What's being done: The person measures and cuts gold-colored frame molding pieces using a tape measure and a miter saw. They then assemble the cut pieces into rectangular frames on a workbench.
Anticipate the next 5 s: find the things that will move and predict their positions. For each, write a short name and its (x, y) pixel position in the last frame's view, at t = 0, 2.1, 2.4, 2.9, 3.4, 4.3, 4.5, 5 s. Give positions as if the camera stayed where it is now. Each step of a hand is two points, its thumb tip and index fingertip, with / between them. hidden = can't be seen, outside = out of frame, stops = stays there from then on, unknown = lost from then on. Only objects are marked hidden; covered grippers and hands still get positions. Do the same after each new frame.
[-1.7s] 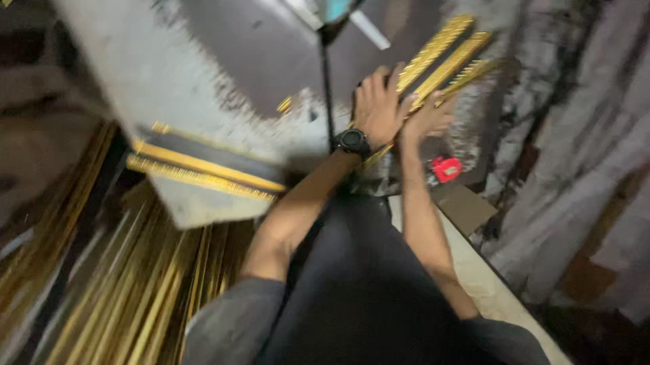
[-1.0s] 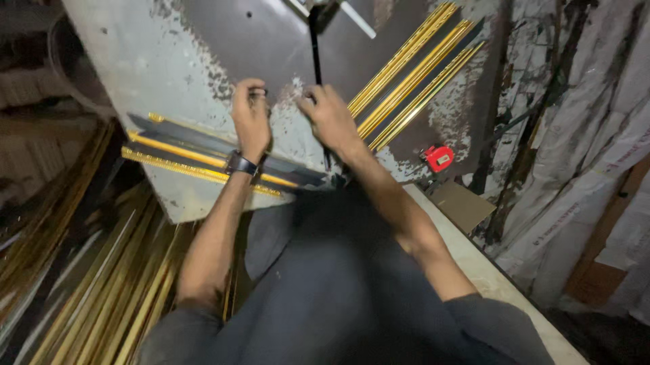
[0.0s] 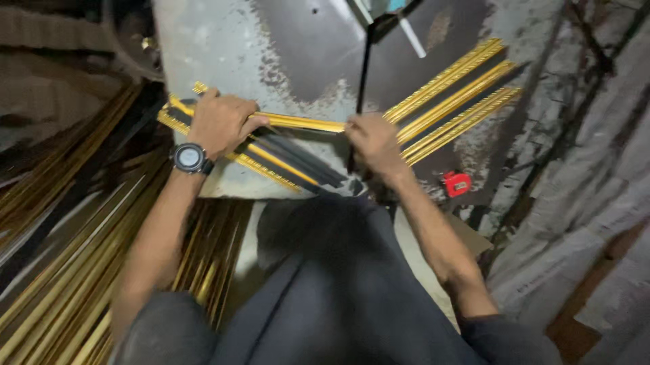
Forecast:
gold molding strip with black back: (276, 120) (450, 28) (535, 58) hidden hidden hidden hidden hidden
gold molding strip with black back: hidden hidden hidden hidden (243, 228) (376, 145) (379, 128) (391, 106)
left hand: (268, 119)/(254, 111) (273, 57)/(257, 44) (263, 108)/(250, 98) (233, 218)/(233, 201) (231, 222)/(231, 212) (323, 177)/(322, 165) (328, 166)/(327, 154) (337, 139)/(338, 134)
right hand: (351, 132)/(348, 123) (509, 23)/(496, 14) (540, 88)/(553, 71) (295, 65)/(285, 34) (342, 223)/(343, 207) (377, 136)/(392, 118) (392, 100)/(428, 76) unknown

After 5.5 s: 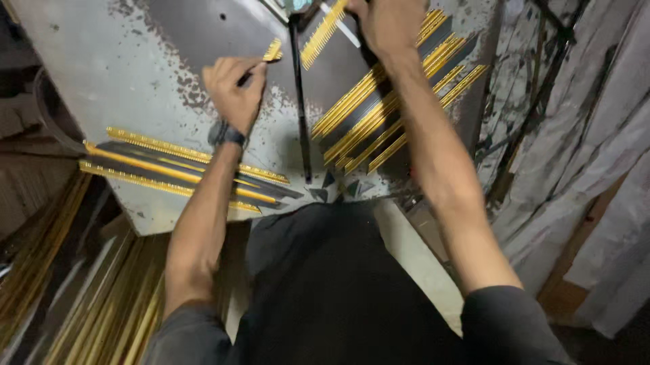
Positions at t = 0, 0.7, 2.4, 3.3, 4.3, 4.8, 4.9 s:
bundle of gold and black molding pieces: (386, 103) (386, 103) (386, 103) (374, 203) (411, 238) (389, 258) (392, 234)
gold molding strip with black back: (340, 8) (392, 97) hidden hidden hidden hidden hidden
gold molding strip with black back: (196, 155) (248, 177) hidden hidden hidden hidden hidden
left hand: (273, 64)/(273, 66) (255, 177)/(260, 168) (219, 122)/(203, 116) (385, 207)/(355, 173) (399, 261)/(392, 221) (391, 269)/(391, 238) (397, 247)/(386, 214)
right hand: (356, 21)/(371, 3) (332, 155)/(330, 145) unknown

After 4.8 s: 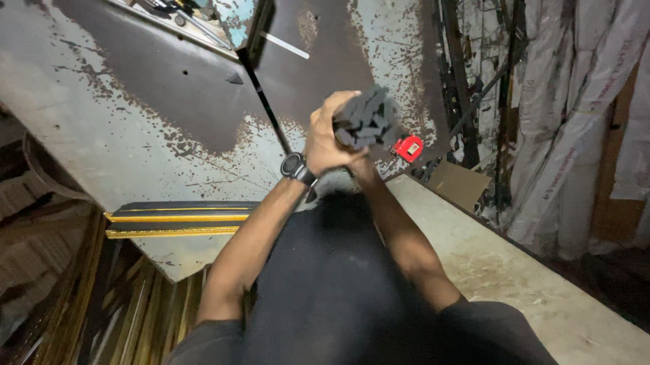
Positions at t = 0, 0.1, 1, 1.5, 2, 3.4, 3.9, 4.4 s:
bundle of gold and black molding pieces: (364, 122) (361, 96) (356, 89) (357, 97) (343, 104) stops
gold molding strip with black back: hidden hidden hidden hidden (194, 210) (276, 22) (260, 8) outside
left hand: (375, 142)/(353, 88) (375, 117)/(345, 72) (364, 103)/(331, 69) (356, 111)/(334, 80) (190, 212)/(184, 197) (235, 87)/(230, 79) (244, 108)/(235, 97) (203, 48)/(201, 47)
right hand: (359, 120)/(351, 91) (334, 120)/(341, 93) (335, 130)/(370, 111) (362, 126)/(384, 112) (374, 126)/(383, 109) (272, 40)/outside unknown

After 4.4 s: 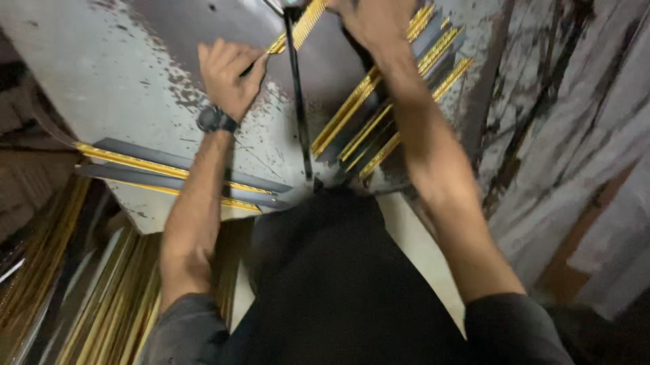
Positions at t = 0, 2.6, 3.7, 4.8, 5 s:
gold molding strip with black back: (173, 170) (173, 170) (323, 151) (335, 104) (344, 80)
left hand: (262, 53)/(260, 52) (243, 95)/(240, 91) (277, 234)/(276, 229) (277, 181)/(276, 183) (264, 178)/(262, 178)
right hand: (340, 9)/outside (345, 72)/(372, 31) (331, 170)/(340, 156) (335, 129)/(356, 111) (340, 138)/(360, 105)

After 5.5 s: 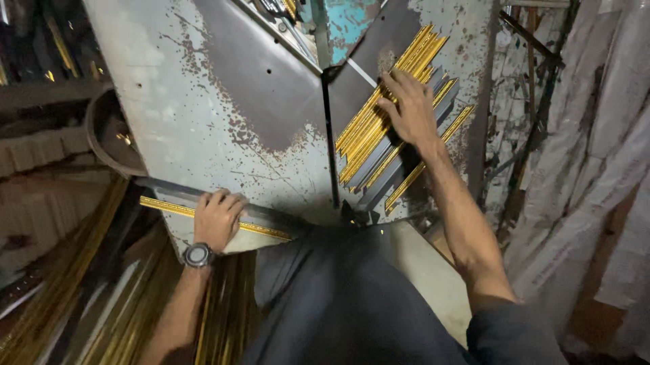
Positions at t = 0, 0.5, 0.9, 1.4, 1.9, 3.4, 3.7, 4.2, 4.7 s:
gold molding strip with black back: (221, 205) (324, 148) (342, 99) (364, 67) (350, 52) hidden hidden hidden hidden
gold molding strip with black back: hidden (229, 217) (229, 217) (229, 217) (229, 217) (348, 108) (352, 95) (362, 77) (350, 59)
left hand: (241, 212)/(246, 200) (303, 167)/(301, 155) (309, 155)/(306, 144) (316, 118)/(316, 114) (307, 94)/(306, 93) (322, 153)/(320, 144) (322, 144)/(319, 139) (320, 123)/(320, 117) (316, 92)/(313, 93)
right hand: (376, 107)/(383, 79) (360, 133)/(351, 124) (360, 70)/(383, 42) (372, 57)/(373, 52) (361, 47)/(370, 50) (366, 90)/(369, 78) (356, 75)/(386, 42) (364, 75)/(381, 46) (382, 37)/(384, 48)

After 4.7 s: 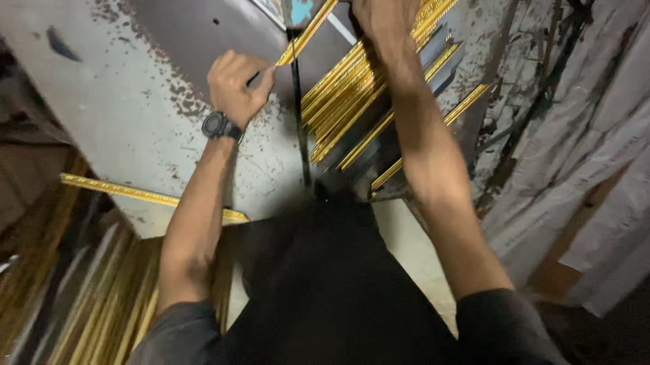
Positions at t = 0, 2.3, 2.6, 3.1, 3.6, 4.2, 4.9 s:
gold molding strip with black back: (154, 198) (338, 23) outside (365, 12) hidden hidden hidden
pair of gold and black molding strips: (432, 137) (432, 137) (432, 137) (432, 137) (432, 137) (432, 137) (367, 103)
left hand: (269, 68)/(265, 69) (199, 112)/(187, 104) (192, 95)/(178, 87) (188, 83)/(180, 75) (235, 165)/(236, 158) (405, 182)/(408, 175) (344, 129)/(363, 99)
right hand: outside/(368, 1) (340, 26)/(364, 6) (325, 7)/outside (368, 26)/outside (479, 143)/(471, 127) (454, 216)/(445, 208) (474, 185)/(464, 178)

